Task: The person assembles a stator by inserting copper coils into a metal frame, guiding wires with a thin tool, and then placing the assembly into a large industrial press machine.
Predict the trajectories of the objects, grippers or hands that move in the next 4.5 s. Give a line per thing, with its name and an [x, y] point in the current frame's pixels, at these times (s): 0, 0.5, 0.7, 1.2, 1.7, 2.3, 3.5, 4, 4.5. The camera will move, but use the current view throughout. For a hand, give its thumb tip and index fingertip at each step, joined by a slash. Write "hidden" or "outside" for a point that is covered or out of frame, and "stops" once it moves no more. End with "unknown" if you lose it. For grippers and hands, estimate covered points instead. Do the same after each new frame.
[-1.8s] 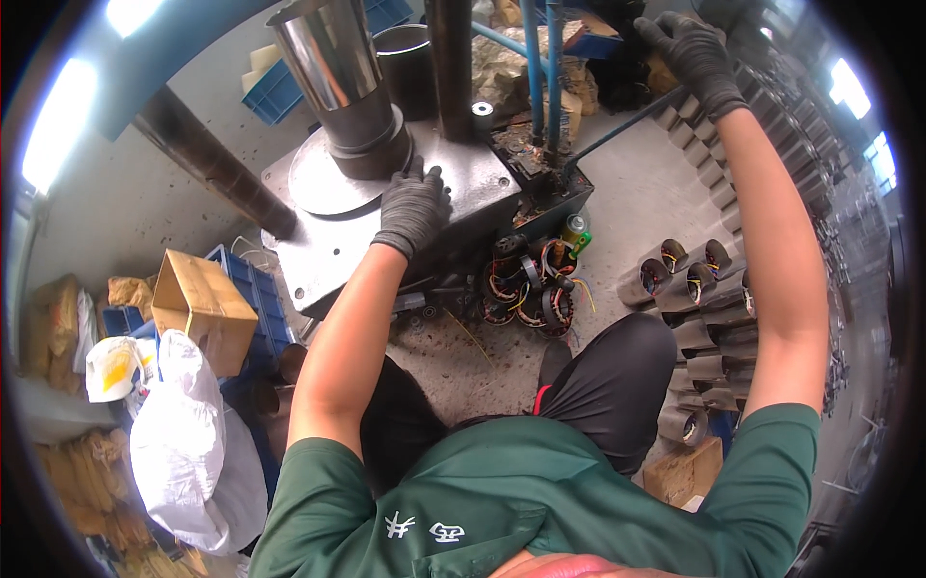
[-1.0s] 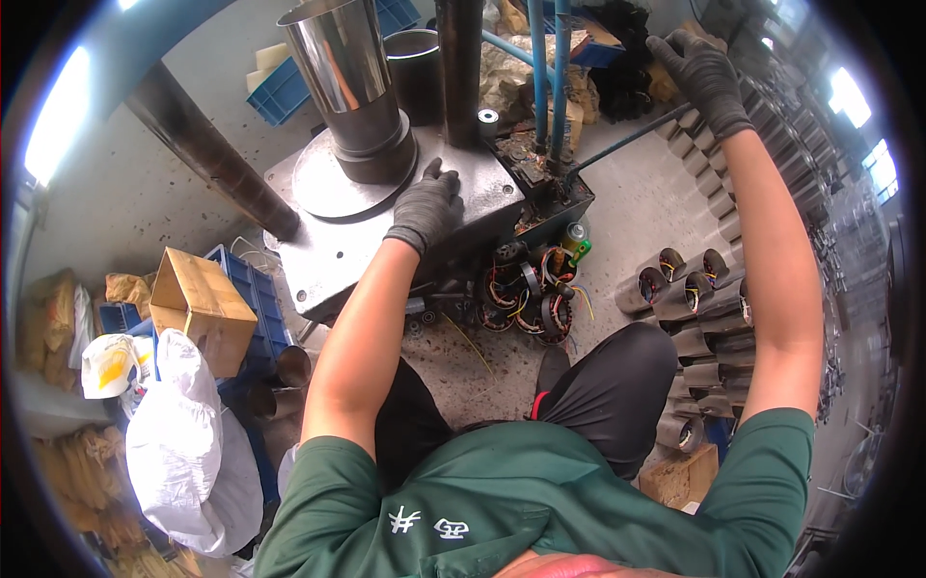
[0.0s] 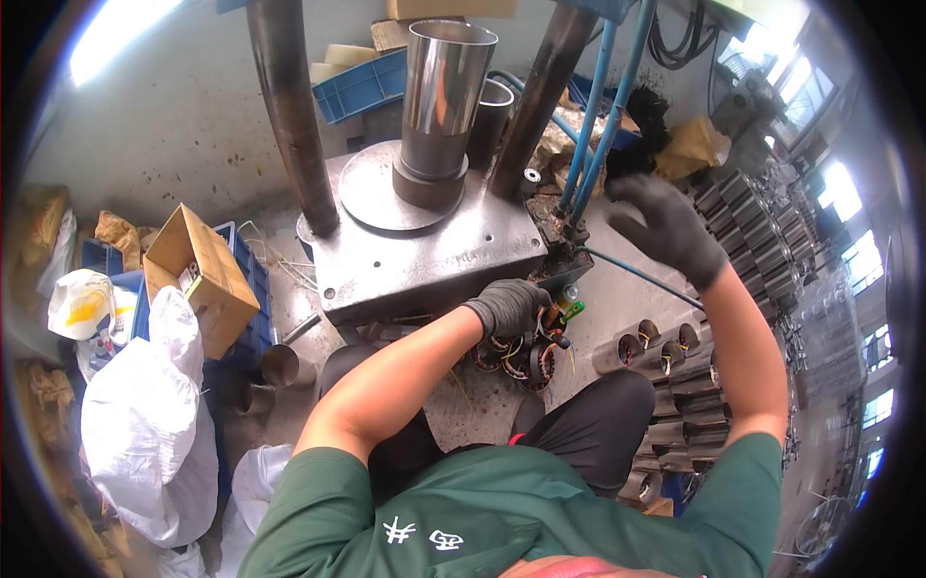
shiny steel cylindrical housing: [443, 94] [456, 99] [481, 117] [505, 257] [497, 257] [562, 330] [588, 479] [622, 468] hidden
dark steel cylindrical press die: [428, 184] [441, 186] [431, 188] [449, 176] [442, 171] [460, 216] [426, 201] [435, 207] [474, 228]
left hand: [538, 321]/[544, 307] [488, 196]/[488, 191] [445, 181]/[457, 171] [466, 195]/[455, 173] [501, 177]/[478, 171] [498, 176]/[468, 165] [467, 155]/[438, 151] [478, 161]/[445, 158] [470, 183]/[459, 168]
right hand: [616, 218]/[623, 194] [407, 64]/[434, 47] [458, 136]/[465, 127] [512, 292]/[509, 298] [510, 276]/[500, 282] [587, 337]/[575, 335] [578, 479]/[579, 482] [619, 469]/[636, 459] [653, 365]/[660, 350]

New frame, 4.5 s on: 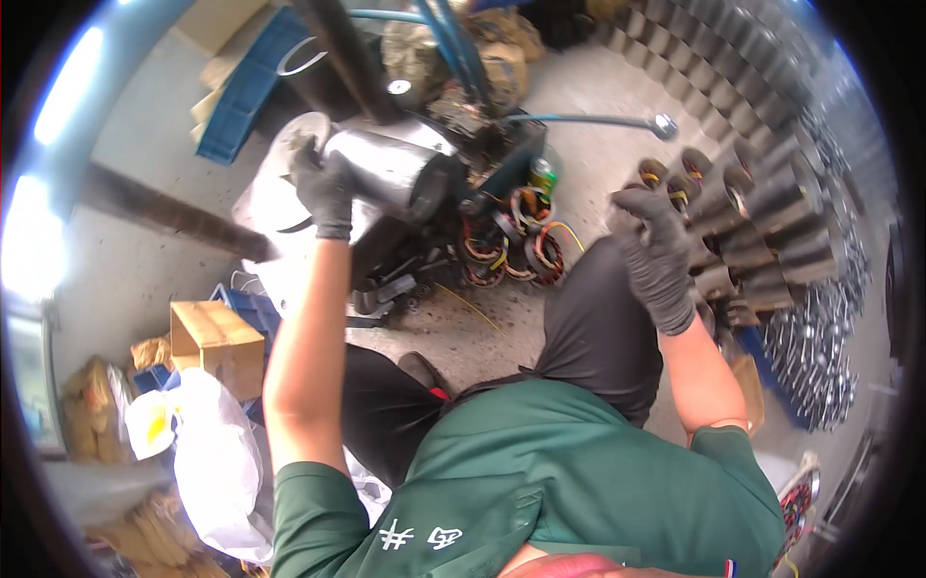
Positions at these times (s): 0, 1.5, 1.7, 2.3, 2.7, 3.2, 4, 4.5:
dark steel cylindrical press die: [382, 172] [291, 135] [284, 164] [291, 158] stops
stator ring with copper coils: hidden hidden hidden hidden [495, 249] [434, 246] [366, 216] [320, 231]
left hand: [333, 146]/[320, 139] [339, 139]/[350, 139] [326, 165]/[321, 162] [356, 190]/[343, 181] [377, 212]/[364, 198] [365, 214]/[352, 200] [344, 214]/[358, 194] [314, 231]/[297, 224]
right hand: [617, 226]/[619, 204] [293, 91]/[281, 90] [246, 118]/[249, 115] [464, 233]/[468, 215] [478, 258]/[473, 233] [443, 210]/[423, 205] [383, 165]/[361, 173] [433, 112]/[438, 102]

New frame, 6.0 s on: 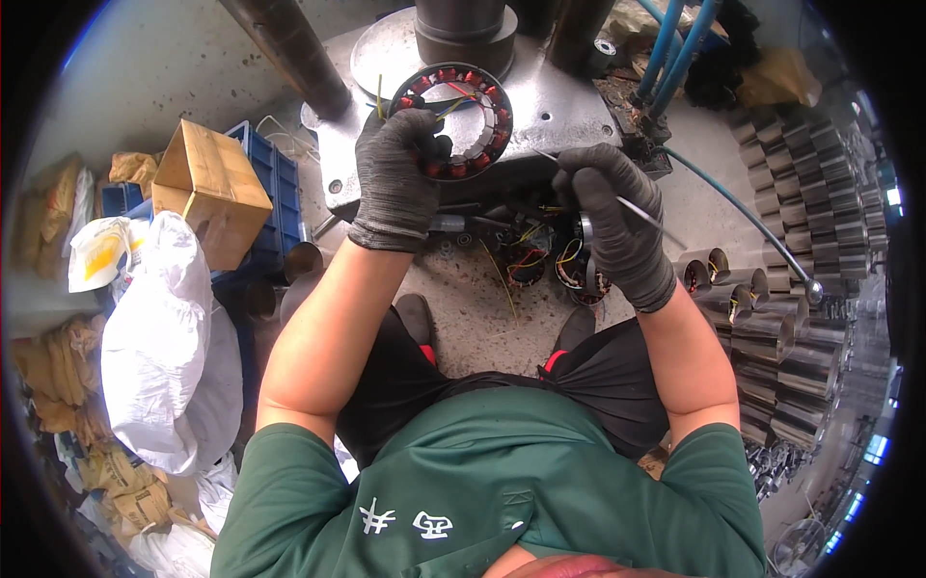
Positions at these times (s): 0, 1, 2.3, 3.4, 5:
stator ring with copper coils: [450, 121] [465, 127] [463, 139] [465, 137] [473, 140]
thin metal rod tool: [615, 198] [510, 220] [597, 165] [593, 176] [597, 174]
left hand: [425, 121]/[420, 119] [478, 129]/[444, 113] [427, 132]/[428, 137] [438, 128]/[418, 152] [448, 136]/[452, 141]
right hand: [577, 176]/[562, 167] [500, 194]/[506, 177] [594, 152]/[564, 146] [579, 165]/[559, 160] [592, 165]/[566, 157]

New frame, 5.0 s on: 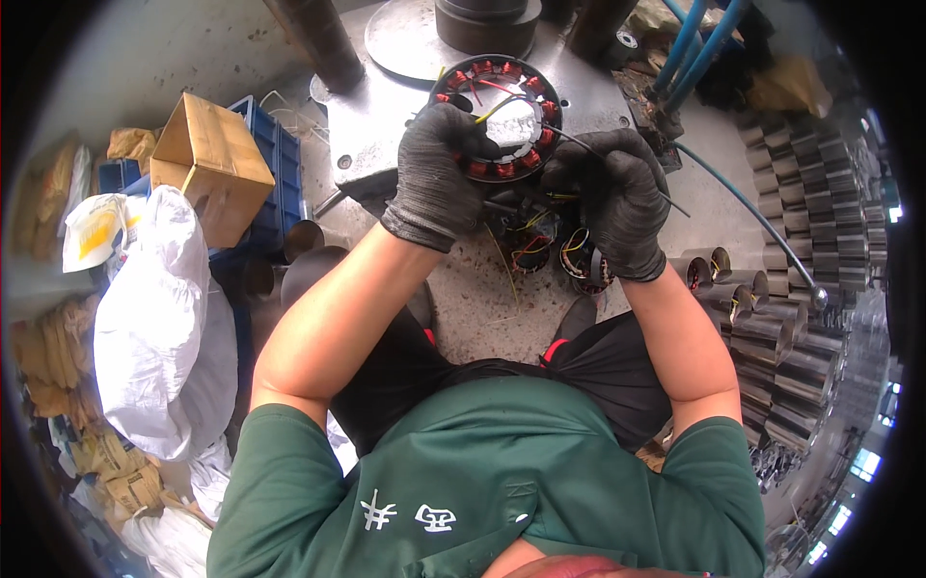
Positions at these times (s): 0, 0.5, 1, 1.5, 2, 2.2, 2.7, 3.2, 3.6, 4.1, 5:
stator ring with copper coils: [495, 120] [512, 122] [498, 114] [496, 116] [494, 125] [497, 128] [499, 128] [494, 136] [499, 134] [501, 137] [507, 136]
thin metal rod tool: [619, 163] [607, 181] [613, 168] [615, 169] [615, 163] [604, 160] [625, 177] [624, 180] [618, 193] [621, 195] [608, 202]
left hand: [470, 114]/[473, 119] [505, 124]/[489, 82] [476, 106]/[473, 88] [469, 107]/[469, 111] [462, 117]/[466, 123] [468, 118]/[468, 123] [472, 118]/[461, 126] [464, 122]/[460, 132] [476, 123]/[474, 126] [474, 126]/[477, 122] [478, 130]/[488, 133]
right hand: [614, 154]/[589, 144] [596, 165]/[573, 155] [609, 157]/[582, 140] [611, 158]/[582, 144] [612, 154]/[587, 147] [606, 153]/[585, 148] [605, 160]/[589, 157] [602, 165]/[585, 163] [599, 173]/[584, 169] [604, 177]/[586, 171] [596, 193]/[587, 179]

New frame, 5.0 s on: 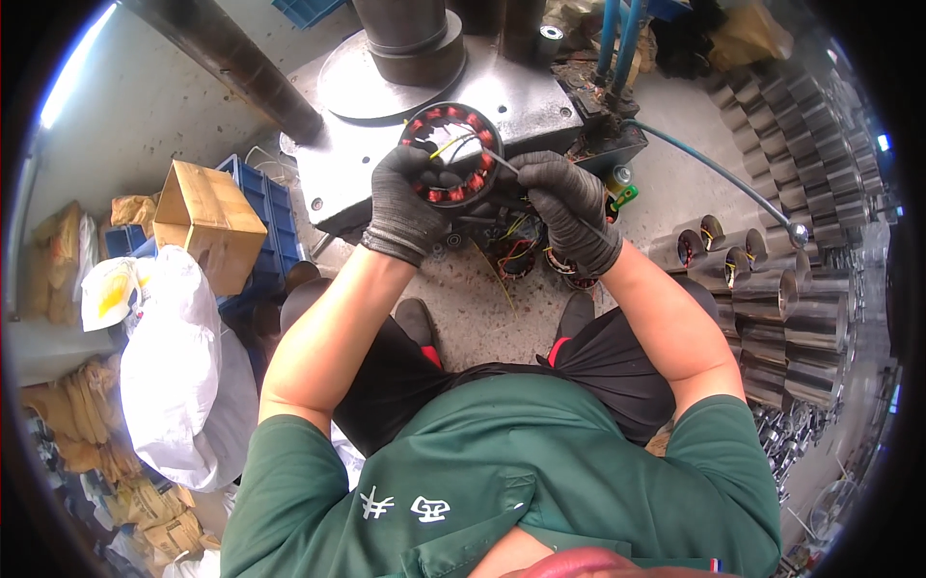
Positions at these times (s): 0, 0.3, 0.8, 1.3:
thin metal rod tool: [547, 194] [558, 176] [561, 171] [563, 170]
right hand: [534, 187]/[522, 176] [545, 165]/[524, 158] [540, 161]/[521, 158] [550, 161]/[528, 158]

